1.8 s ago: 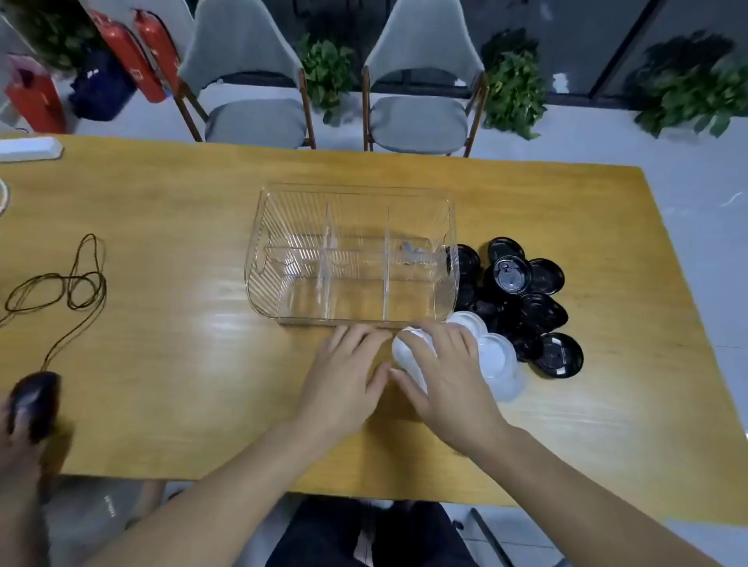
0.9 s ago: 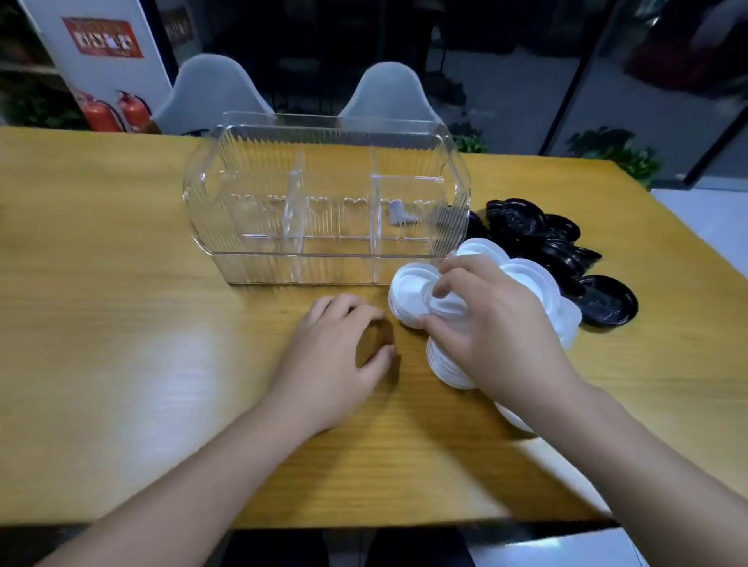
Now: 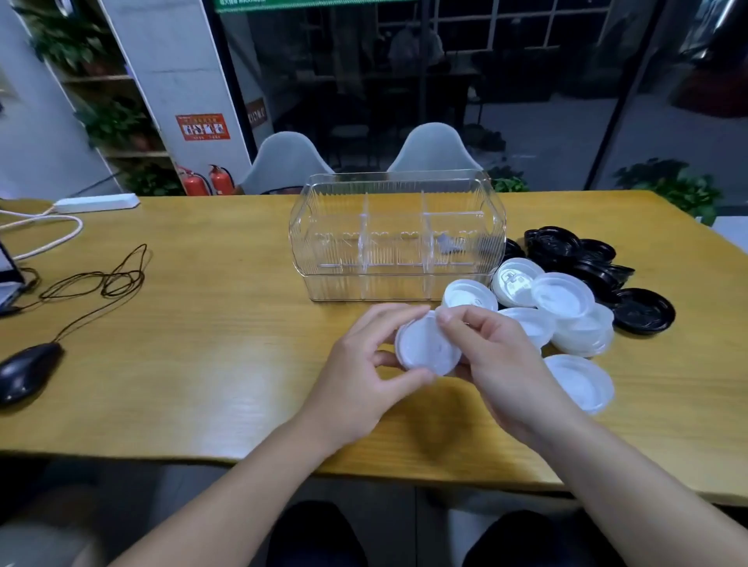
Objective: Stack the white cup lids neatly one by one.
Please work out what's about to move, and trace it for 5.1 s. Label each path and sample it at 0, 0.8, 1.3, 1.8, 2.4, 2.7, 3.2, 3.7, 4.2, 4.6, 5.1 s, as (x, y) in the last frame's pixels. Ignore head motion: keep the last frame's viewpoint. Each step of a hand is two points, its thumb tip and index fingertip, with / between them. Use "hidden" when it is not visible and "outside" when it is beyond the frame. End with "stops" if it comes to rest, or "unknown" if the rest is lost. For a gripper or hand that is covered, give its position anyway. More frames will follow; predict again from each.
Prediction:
white cup lid: (427, 345) (396, 365) (400, 368) (400, 368) (400, 368) (400, 368) (400, 368) hidden hidden hidden hidden
white cup lid: (526, 325) (526, 325) (526, 325) (523, 320) (446, 296) (416, 324) (382, 333) (395, 356) (394, 359) (397, 356) (428, 365)
left hand: (428, 375)/(423, 305) (399, 358)/(391, 340) (416, 388)/(398, 336) (413, 387)/(398, 337) (423, 346)/(410, 297) (409, 356)/(396, 317) (389, 364)/(369, 310) (396, 388)/(390, 325) (396, 393)/(394, 341) (409, 390)/(393, 337) (432, 389)/(418, 333)
right hand: (443, 312)/(431, 333) (404, 379)/(406, 351) (509, 338)/(512, 321) (512, 338)/(521, 341) (459, 323)/(458, 335) (409, 357)/(414, 350) (426, 346)/(424, 316) (408, 372)/(413, 331) (405, 377)/(406, 335) (426, 372)/(426, 339) (495, 348)/(499, 357)

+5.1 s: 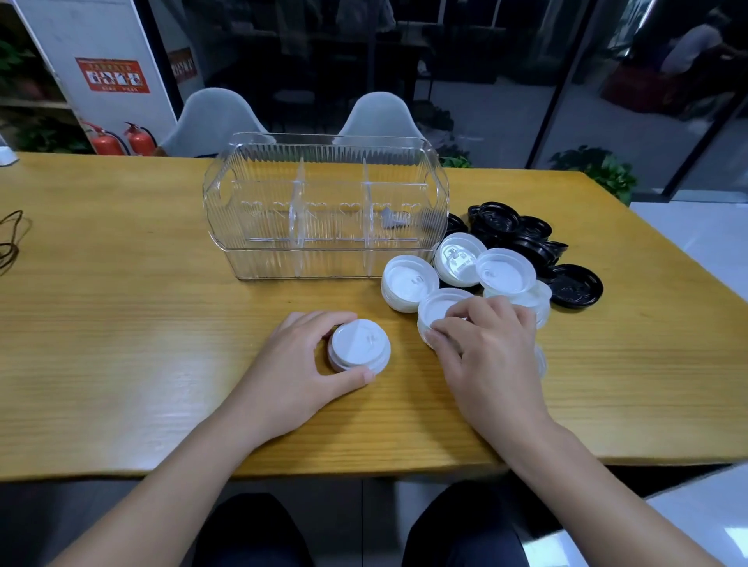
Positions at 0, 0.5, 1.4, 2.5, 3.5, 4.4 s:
white cup lid: (446, 311) (448, 314) (362, 326) (353, 343) (354, 346) (356, 349)
left hand: (369, 373)/(356, 314) (370, 374)/(355, 313) (361, 367)/(353, 283) (357, 370)/(347, 315) (356, 383)/(344, 311) (359, 389)/(349, 314)
right hand: (436, 328)/(440, 336) (430, 340)/(446, 339) (401, 300)/(387, 332) (370, 360)/(370, 319) (364, 364)/(365, 314) (360, 371)/(374, 314)

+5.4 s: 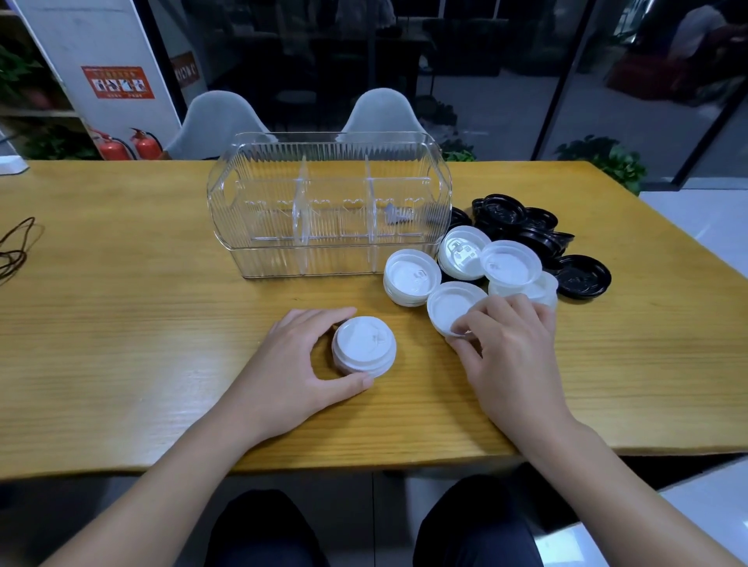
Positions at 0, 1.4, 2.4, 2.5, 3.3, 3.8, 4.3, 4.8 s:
white cup lid: (457, 306) (354, 329) (349, 339) (347, 340) (375, 358) stops
white cup lid: hidden (455, 312) (455, 312) (455, 312) (455, 312) (451, 314) (449, 305) (387, 322)
left hand: (372, 382)/(355, 309) (378, 384)/(348, 304) (368, 379)/(343, 286) (368, 378)/(347, 289) (370, 371)/(354, 304) (383, 366)/(368, 303) (388, 368)/(368, 285) (373, 357)/(370, 286)
right hand: (460, 342)/(466, 337) (365, 354)/(376, 297) (362, 360)/(370, 302) (359, 361)/(371, 303) (447, 341)/(455, 346) (453, 344)/(458, 344) (452, 323)/(457, 325) (425, 309)/(406, 321)

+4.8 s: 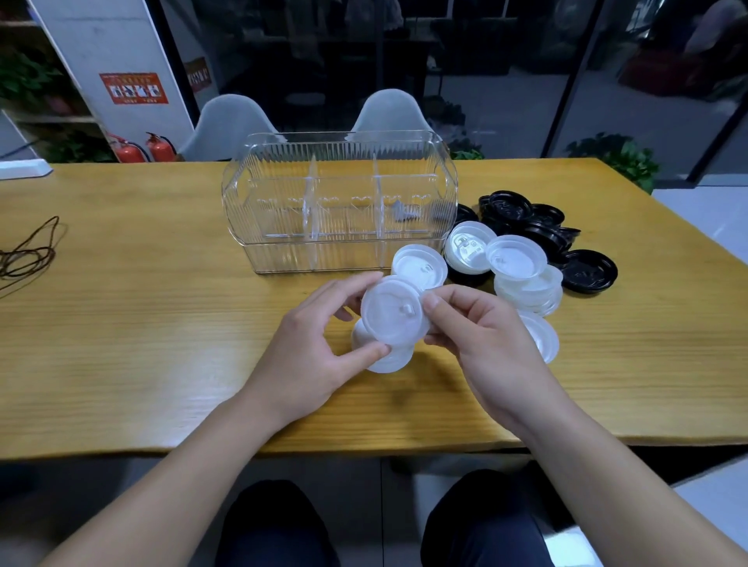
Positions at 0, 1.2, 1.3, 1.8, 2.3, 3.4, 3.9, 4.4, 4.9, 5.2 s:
white cup lid: (394, 311) (382, 328) (380, 328) (379, 328) (385, 335) (385, 335) (385, 335) (385, 335) (385, 335) hidden
white cup lid: (456, 308) (456, 308) (456, 308) (456, 308) (456, 308) (460, 300) (459, 307) (430, 302) (394, 302) (390, 313)
left hand: (380, 346)/(377, 278) (377, 359)/(370, 302) (375, 358)/(370, 302) (381, 360)/(372, 306) (408, 352)/(389, 294) (409, 352)/(393, 293) (417, 347)/(409, 297) (416, 343)/(401, 261) (402, 343)/(380, 285) (402, 364)/(378, 293)
right hand: (430, 299)/(412, 311) (394, 347)/(401, 310) (392, 346)/(400, 306) (392, 350)/(401, 308) (439, 342)/(454, 331) (462, 324)/(464, 316) (464, 319)/(467, 319) (465, 293)/(461, 286) (404, 332)/(415, 278) (393, 342)/(403, 295)

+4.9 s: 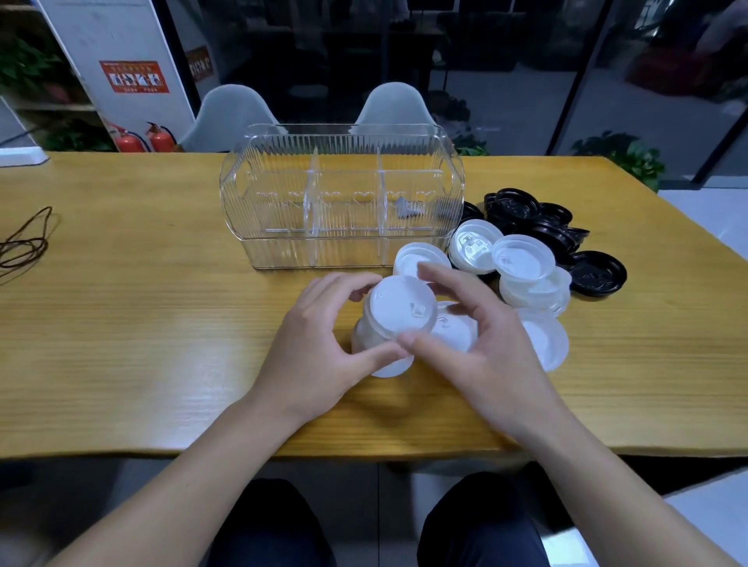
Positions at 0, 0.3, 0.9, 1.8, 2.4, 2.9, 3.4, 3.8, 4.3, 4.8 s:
white cup lid: (400, 307) (394, 318) (384, 335) (382, 336) (378, 331) (378, 331) (378, 331) (378, 331) (378, 331) hidden
white cup lid: (451, 327) (451, 327) (451, 327) (451, 327) (451, 327) (447, 321) (411, 298) (389, 304) (405, 304) (386, 319)
left hand: (404, 346)/(382, 285) (404, 367)/(380, 292) (399, 381)/(371, 271) (401, 383)/(379, 282) (398, 368)/(377, 291) (397, 367)/(375, 288) (396, 346)/(382, 285) (376, 338)/(380, 286) (363, 357)/(376, 275) (404, 373)/(362, 256)
right hand: (407, 334)/(420, 279) (395, 344)/(406, 296) (387, 357)/(387, 303) (380, 361)/(395, 299) (422, 343)/(438, 319) (435, 346)/(448, 349) (436, 319)/(436, 326) (392, 341)/(426, 267) (388, 334)/(416, 281) (371, 353)/(391, 298)

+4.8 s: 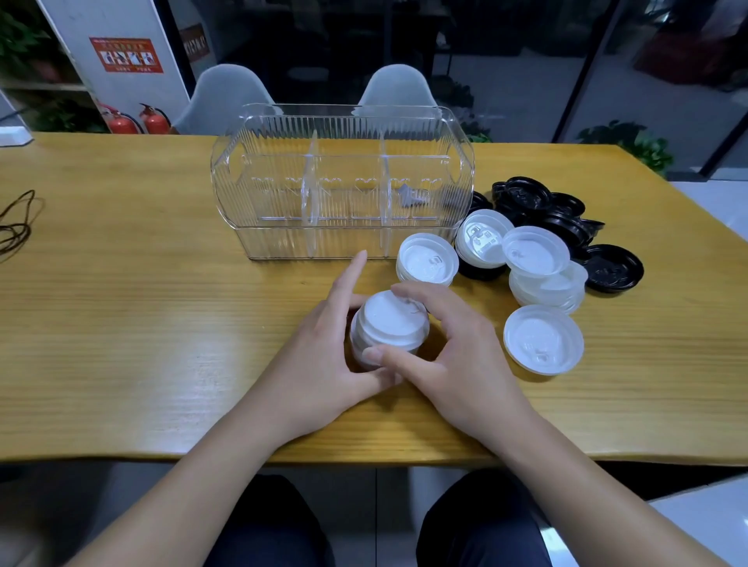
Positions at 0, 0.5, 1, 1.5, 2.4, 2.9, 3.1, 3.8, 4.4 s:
white cup lid: (428, 258) (428, 258) (428, 258) (428, 258) (428, 258) (426, 263) (427, 266) (414, 267) (401, 269)
left hand: (407, 374)/(364, 247) (401, 371)/(360, 249) (400, 377)/(376, 272) (396, 377)/(370, 267) (399, 350)/(378, 291) (396, 342)/(375, 285) (397, 343)/(373, 284) (380, 290)/(379, 232) (397, 304)/(366, 243)
right hand: (373, 352)/(395, 294) (382, 349)/(395, 299) (385, 343)/(395, 299) (387, 348)/(395, 299) (434, 294)/(426, 274) (429, 288)/(435, 297) (426, 293)/(437, 295) (443, 269)/(441, 235) (396, 305)/(420, 241)

